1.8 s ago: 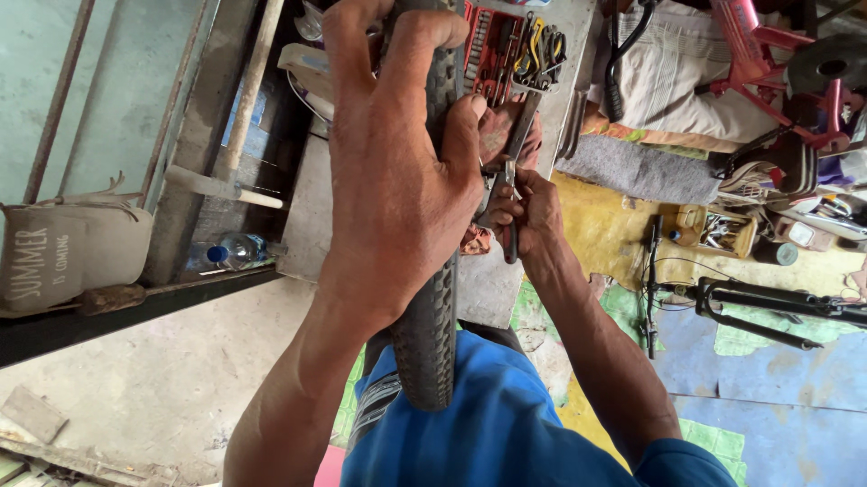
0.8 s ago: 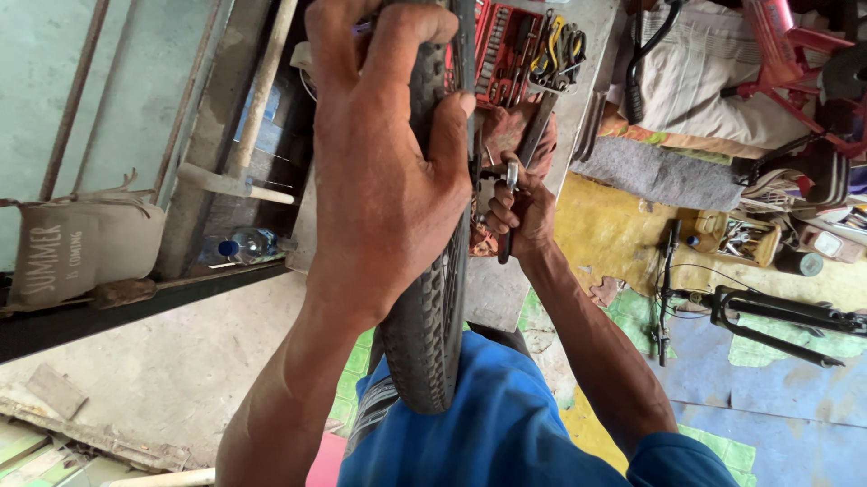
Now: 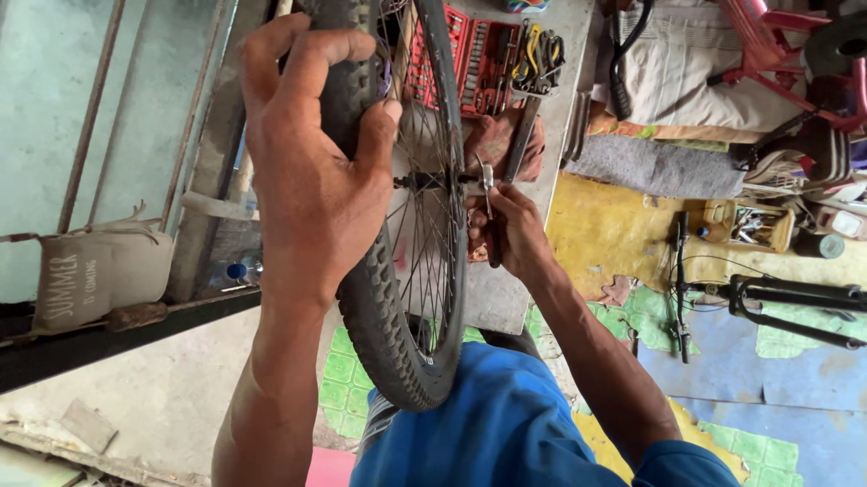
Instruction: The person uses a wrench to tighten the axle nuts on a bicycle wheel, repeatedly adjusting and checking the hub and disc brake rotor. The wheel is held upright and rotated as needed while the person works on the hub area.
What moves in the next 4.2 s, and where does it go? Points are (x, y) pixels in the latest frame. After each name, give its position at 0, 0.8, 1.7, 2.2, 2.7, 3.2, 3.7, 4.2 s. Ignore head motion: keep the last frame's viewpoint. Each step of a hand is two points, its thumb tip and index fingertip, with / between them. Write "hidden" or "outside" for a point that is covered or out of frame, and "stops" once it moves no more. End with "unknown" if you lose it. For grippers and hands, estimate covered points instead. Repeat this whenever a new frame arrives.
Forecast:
bicycle wheel with disc rotor: (417, 181) (427, 182) (410, 167) (400, 151) (400, 155) (391, 155) (373, 124) (385, 152)
ratchet wrench with black handle: (492, 214) (490, 207) (487, 206) (487, 203) (490, 207) (492, 198) (489, 191) (481, 217)
left hand: (392, 110)/(361, 63) (408, 122)/(372, 71) (381, 126)/(354, 74) (377, 114)/(345, 60) (381, 127)/(353, 71) (369, 129)/(341, 67) (365, 89)/(327, 30) (351, 105)/(323, 44)
right hand: (496, 189)/(485, 188) (488, 193)/(472, 202) (484, 195)/(470, 206) (484, 194)/(469, 200) (485, 197)/(474, 194) (491, 197)/(485, 187) (488, 181)/(494, 166) (479, 200)/(473, 209)

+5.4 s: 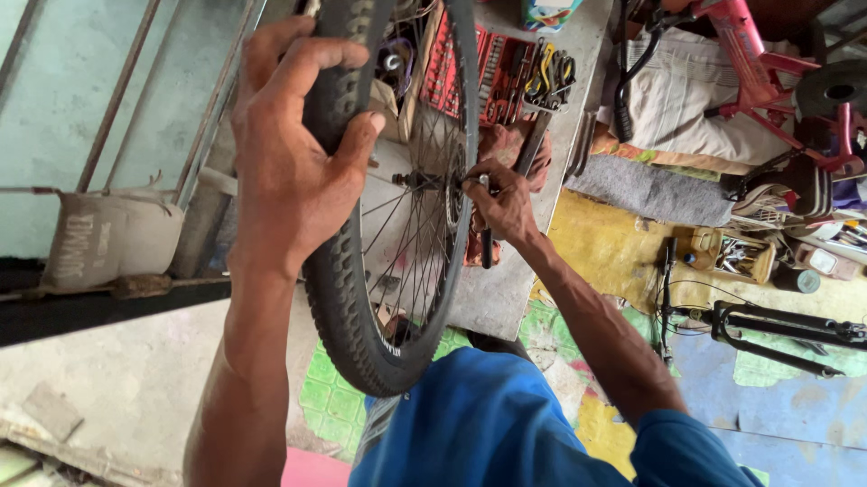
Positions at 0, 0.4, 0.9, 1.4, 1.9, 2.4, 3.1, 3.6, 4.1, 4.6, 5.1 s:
bicycle wheel with disc rotor: (417, 181) (410, 178) (404, 176) (403, 179) (360, 178) (352, 180) (364, 174) stops
ratchet wrench with black handle: (486, 222) (481, 223) (480, 222) (470, 224) (417, 212) (403, 223) (392, 222) (387, 223) (397, 220) stops
claw hammer: (527, 156) (527, 156) (527, 156) (527, 156) (527, 156) (527, 156) (527, 156) (527, 156) (545, 206) (429, 182) (424, 183)
left hand: (376, 121)/(357, 64) (363, 123)/(348, 63) (358, 112)/(334, 59) (323, 125)/(298, 63) (204, 112)/(159, 56) (187, 112)/(149, 75) (372, 195)/(342, 179) (370, 198)/(376, 203) (369, 198)/(383, 196) (395, 198)/(388, 199) (394, 200)/(388, 196)
right hand: (471, 186)/(468, 181) (468, 184)/(466, 181) (467, 179)/(466, 174) (455, 184)/(456, 177) (410, 195)/(419, 165) (395, 205)/(407, 186) (394, 216)/(397, 209) (516, 219)/(498, 188) (528, 234)/(525, 218) (451, 204)/(443, 190) (441, 206)/(436, 187)

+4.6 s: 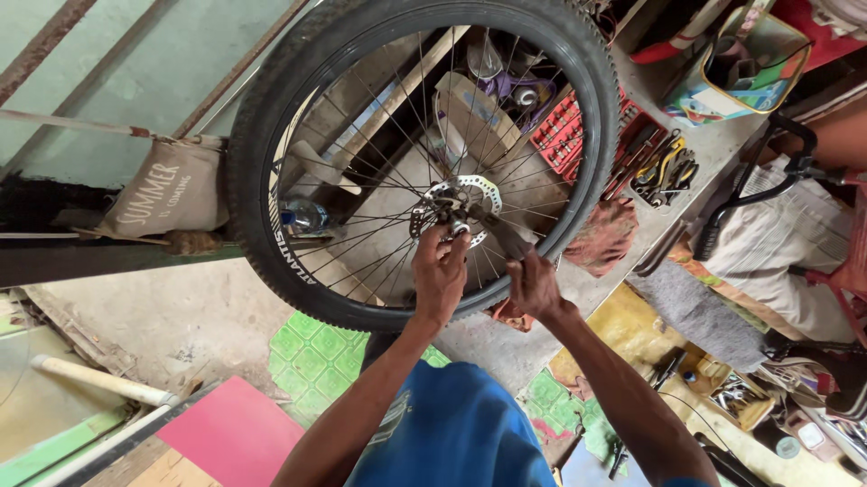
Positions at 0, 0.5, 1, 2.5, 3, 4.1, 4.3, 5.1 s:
ratchet wrench with black handle: (461, 248) (461, 252) (462, 252) (457, 253) (469, 246) (474, 237) stops
claw hammer: (512, 243) (507, 243) (495, 240) (552, 326) (537, 318) stops
left hand: (466, 235)/(458, 231) (465, 239)/(460, 231) (466, 239)/(460, 230) (441, 233)/(450, 229) (437, 207)/(434, 178) (446, 211)/(441, 175) stops
right hand: (515, 259)/(512, 241) (504, 258)/(508, 237) (502, 245)/(503, 235) (557, 284)/(570, 287) (450, 230)/(466, 213) (465, 225)/(472, 213) stops

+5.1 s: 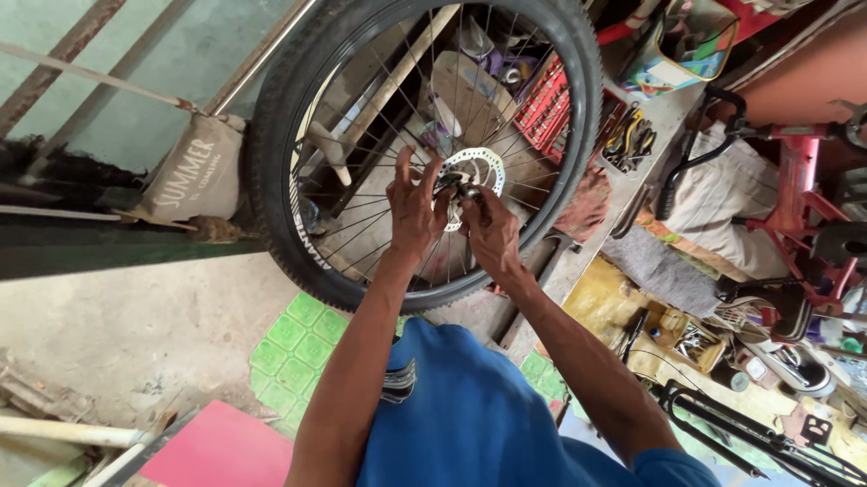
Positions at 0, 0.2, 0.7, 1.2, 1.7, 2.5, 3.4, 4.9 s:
left hand: (448, 187)/(442, 152) (449, 185)/(442, 150) (448, 189)/(440, 152) (453, 187)/(442, 155) (453, 187)/(438, 157) (452, 183)/(437, 161) (444, 184)/(431, 161) (449, 191)/(437, 168)

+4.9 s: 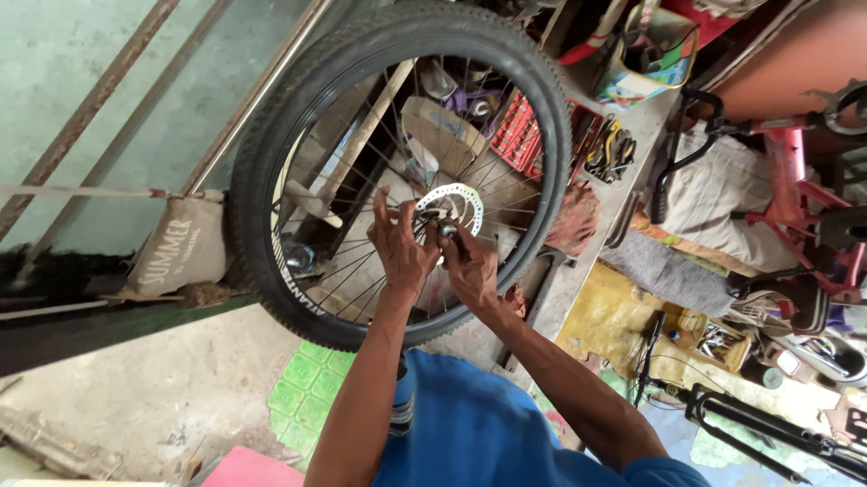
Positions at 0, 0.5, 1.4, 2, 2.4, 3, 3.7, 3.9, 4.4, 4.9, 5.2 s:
ratchet wrench with black handle: (458, 243) (461, 244) (438, 245) (426, 214) (460, 192) (474, 236) (466, 240) (464, 240) stops
left hand: (434, 224)/(418, 204) (434, 221)/(417, 202) (416, 219)/(418, 199) (419, 200)/(409, 194) (481, 172)/(482, 154) (422, 215)/(406, 196) (432, 214)/(420, 198) stops
right hand: (444, 238)/(448, 220) (443, 240)/(447, 220) (454, 224)/(450, 222) (471, 223)/(464, 222) (469, 213)/(474, 170) (472, 246)/(471, 229) (450, 230)/(452, 218) stops

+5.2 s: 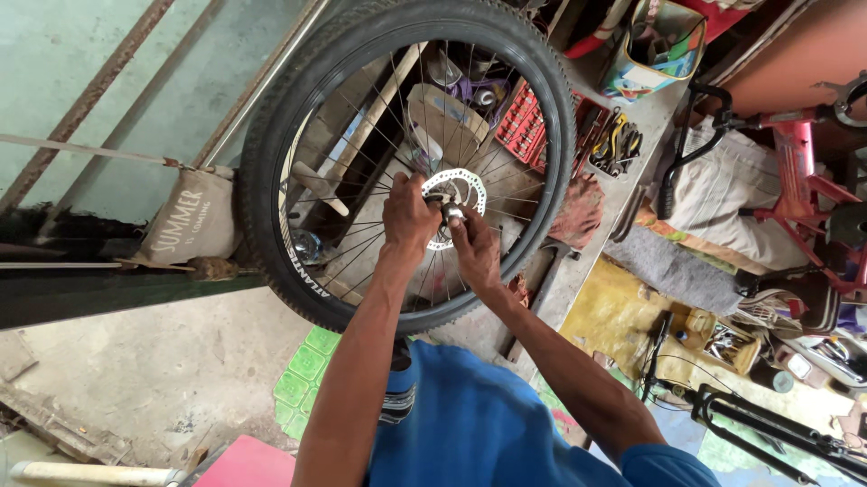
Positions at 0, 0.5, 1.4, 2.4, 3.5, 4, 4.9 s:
ratchet wrench with black handle: (463, 230) (466, 233) (476, 227) (477, 227) (483, 225) (478, 227) (454, 289)
left hand: (437, 203)/(424, 188) (437, 203)/(424, 185) (435, 205)/(424, 187) (438, 206)/(424, 183) (436, 208)/(427, 185) (434, 207)/(428, 182) (467, 290)/(457, 280)
right hand: (452, 217)/(454, 203) (456, 222)/(456, 210) (464, 214)/(464, 201) (467, 211)/(464, 198) (467, 216)/(467, 200) (470, 221)/(467, 207) (459, 294)/(464, 277)

